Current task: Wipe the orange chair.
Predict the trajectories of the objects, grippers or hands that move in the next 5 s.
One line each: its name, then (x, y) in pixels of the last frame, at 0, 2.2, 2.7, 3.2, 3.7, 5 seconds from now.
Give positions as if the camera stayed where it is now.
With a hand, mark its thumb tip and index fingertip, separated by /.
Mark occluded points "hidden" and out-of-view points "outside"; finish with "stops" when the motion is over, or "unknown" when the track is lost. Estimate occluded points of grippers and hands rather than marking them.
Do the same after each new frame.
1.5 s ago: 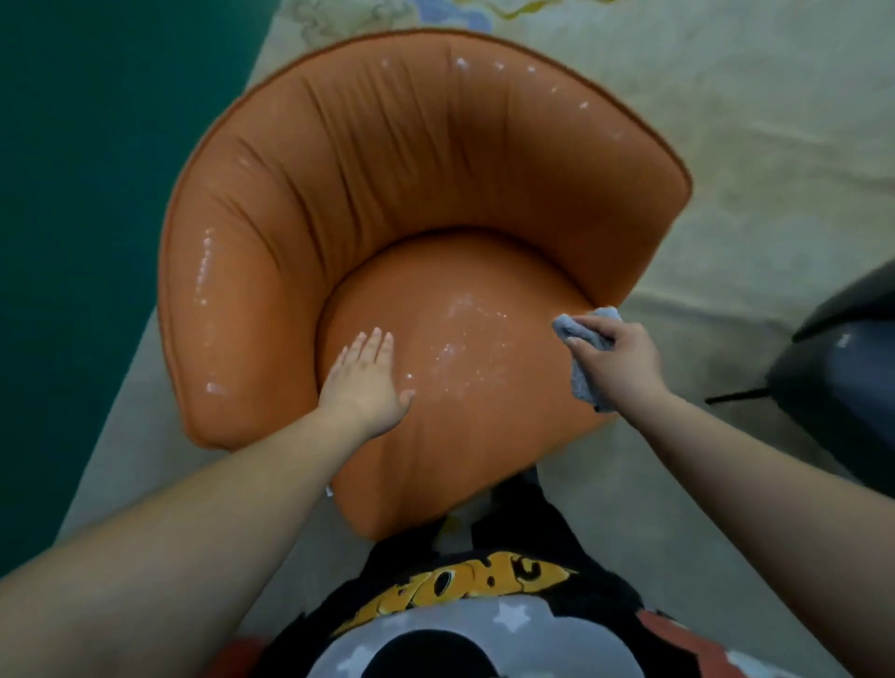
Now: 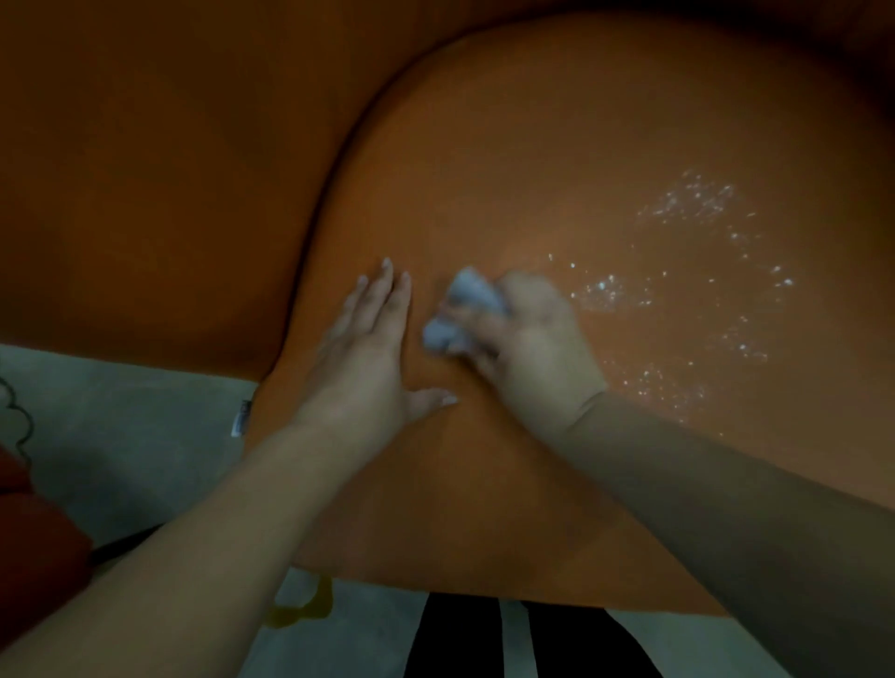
light blue-gray cleaning cloth: hidden hidden hidden (680, 360) (673, 371) (484, 343)
left hand: (453, 383)/(409, 267) (563, 289)/(590, 216) (515, 327)/(542, 257) (499, 363)/(520, 289) (466, 360)/(491, 296) (414, 320)/(412, 255)

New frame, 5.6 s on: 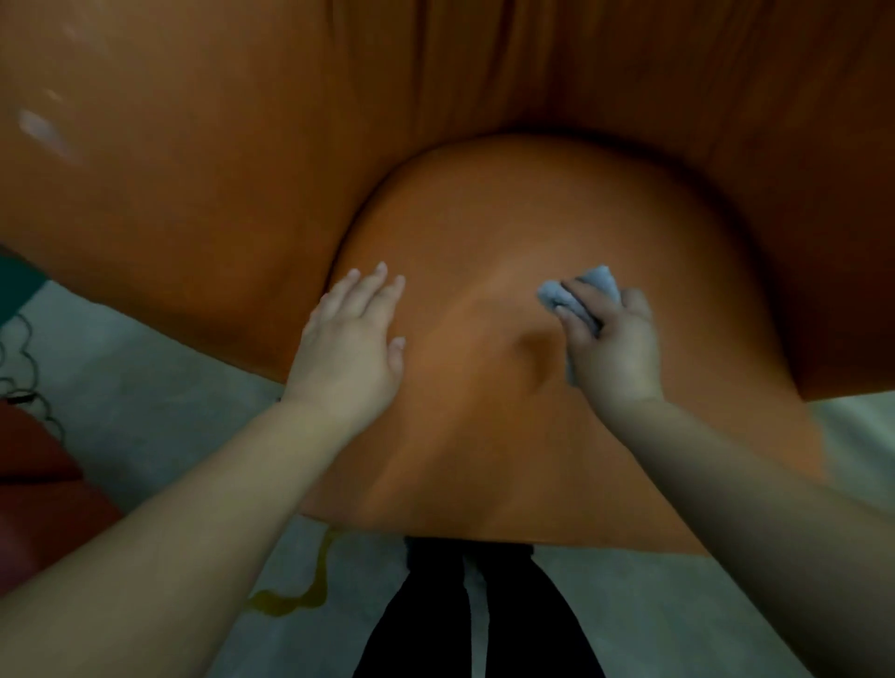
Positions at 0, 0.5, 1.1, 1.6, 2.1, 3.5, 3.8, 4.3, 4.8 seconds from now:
light blue-gray cleaning cloth: (583, 303) (347, 167) (183, 127) (89, 56) outside outside outside outside outside
left hand: (401, 332)/(398, 267) (124, 161)/(64, 3) (22, 165)/outside outside (70, 22)/outside outside outside outside outside
right hand: (564, 309)/(564, 282) (324, 163)/(326, 99) (166, 129)/(175, 62) (83, 64)/outside outside outside outside outside outside

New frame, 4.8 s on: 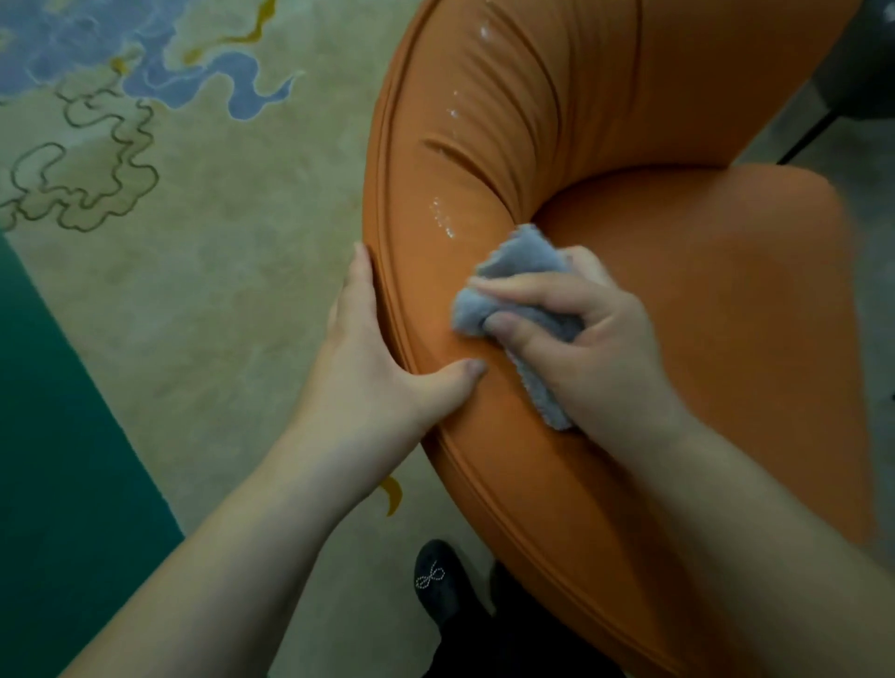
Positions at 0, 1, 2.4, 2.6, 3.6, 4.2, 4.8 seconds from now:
light blue-gray cleaning cloth: (522, 298) (473, 88) outside outside outside outside outside
left hand: (505, 367)/(364, 222) (466, 200)/(371, 79) (464, 14)/outside outside outside outside outside
right hand: (496, 316)/(490, 273) (446, 86)/(446, 52) outside outside outside outside outside

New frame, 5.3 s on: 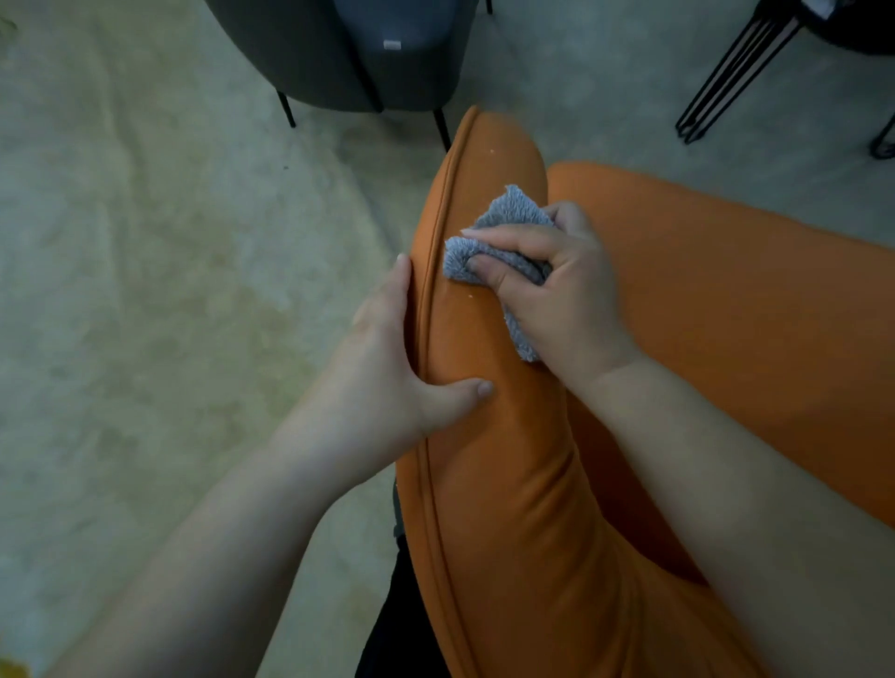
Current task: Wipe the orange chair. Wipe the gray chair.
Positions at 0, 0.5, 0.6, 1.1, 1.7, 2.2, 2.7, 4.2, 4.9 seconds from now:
light blue-gray cleaning cloth: (503, 252) (515, 133) (515, 107) (516, 151) (503, 309) (539, 211) (665, 387) outside outside
left hand: (494, 392)/(408, 247) (496, 295)/(439, 154) (494, 301)/(438, 150) (493, 334)/(430, 171) (490, 379)/(415, 229) (497, 365)/(415, 223) (447, 337)/(402, 242) (103, 98)/(135, 51) outside
right hand: (471, 255)/(470, 220) (490, 121)/(494, 101) (492, 98)/(495, 81) (494, 131)/(496, 115) (467, 314)/(461, 279) (527, 195)/(532, 176) (642, 363)/(634, 355) outside outside

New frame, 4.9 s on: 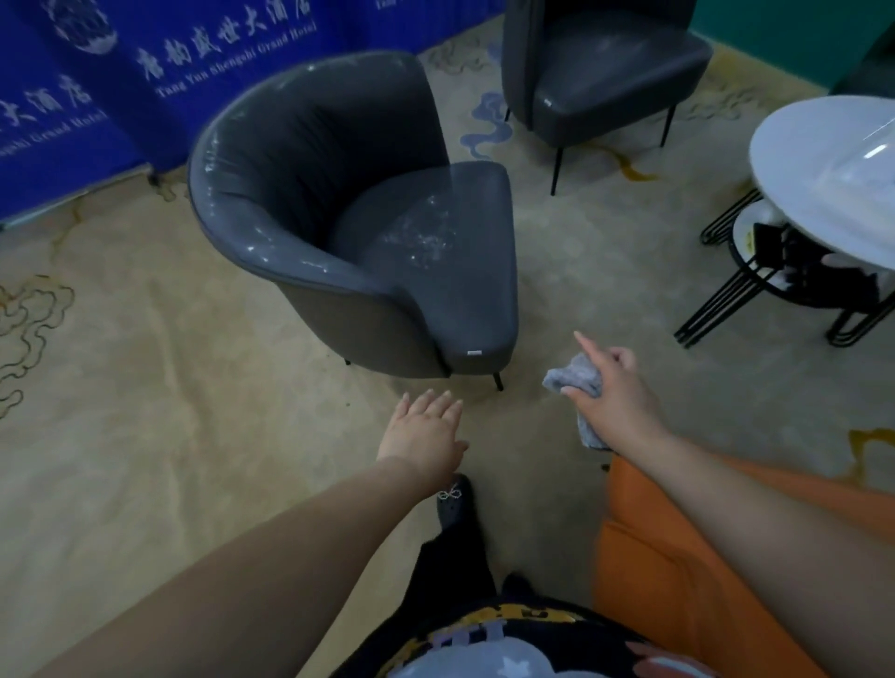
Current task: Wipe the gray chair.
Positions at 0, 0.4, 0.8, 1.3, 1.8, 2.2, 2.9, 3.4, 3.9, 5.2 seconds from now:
light blue-gray cleaning cloth: (578, 386) (568, 305) (589, 245) (597, 156) (508, 139) (462, 135) (426, 164) (410, 220) (401, 251) (375, 249)
left hand: (467, 431)/(461, 386) (461, 335)/(460, 299) (481, 277)/(472, 251) (494, 209)/(471, 215) (434, 216)/(415, 220) (424, 205)/(404, 213) (404, 220)/(414, 231) (411, 275)/(412, 281) (425, 288)/(399, 287) (391, 269)/(363, 274)
right hand: (566, 385)/(576, 333) (554, 300)/(566, 266) (576, 242)/(581, 219) (585, 152)/(587, 141) (497, 136)/(494, 126) (451, 131)/(447, 127) (416, 164)/(405, 164) (403, 221)/(389, 219) (399, 254)/(390, 254) (380, 250)/(369, 253)

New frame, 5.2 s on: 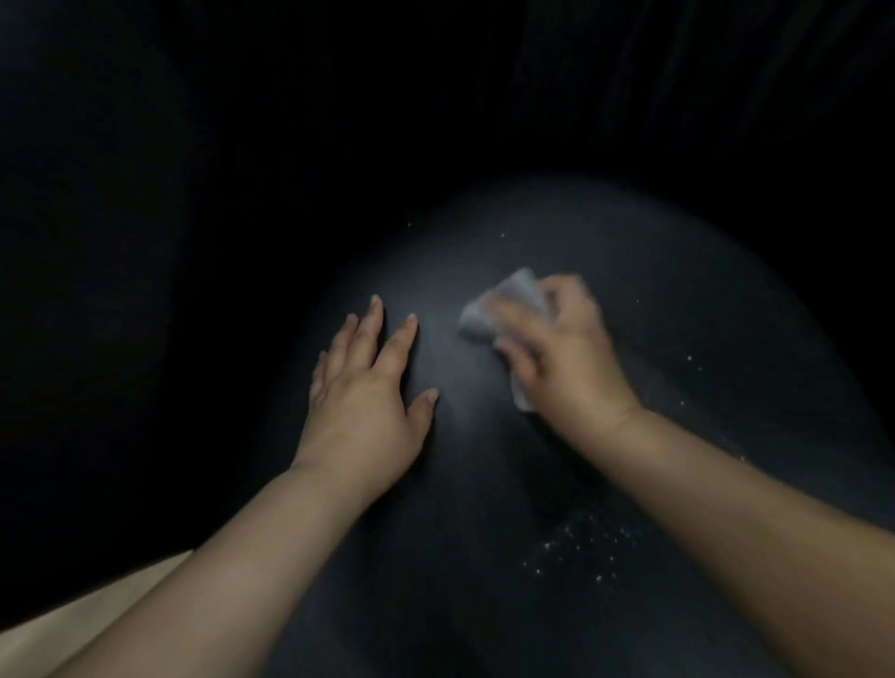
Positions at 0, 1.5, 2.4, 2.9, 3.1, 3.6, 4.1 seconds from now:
light blue-gray cleaning cloth: (509, 316) (400, 225) (676, 282) (723, 310) (779, 299) (737, 316) (684, 409)
left hand: (437, 381)/(408, 301) (427, 349)/(397, 267) (565, 376)/(545, 288) (568, 380)/(550, 293) (564, 380)/(546, 294) (560, 382)/(545, 297) (558, 398)/(548, 315)
right hand: (507, 334)/(495, 300) (433, 226)/(389, 221) (668, 297)/(663, 266) (687, 301)/(703, 294) (751, 289)/(759, 295) (724, 316)/(738, 309) (669, 411)/(677, 395)

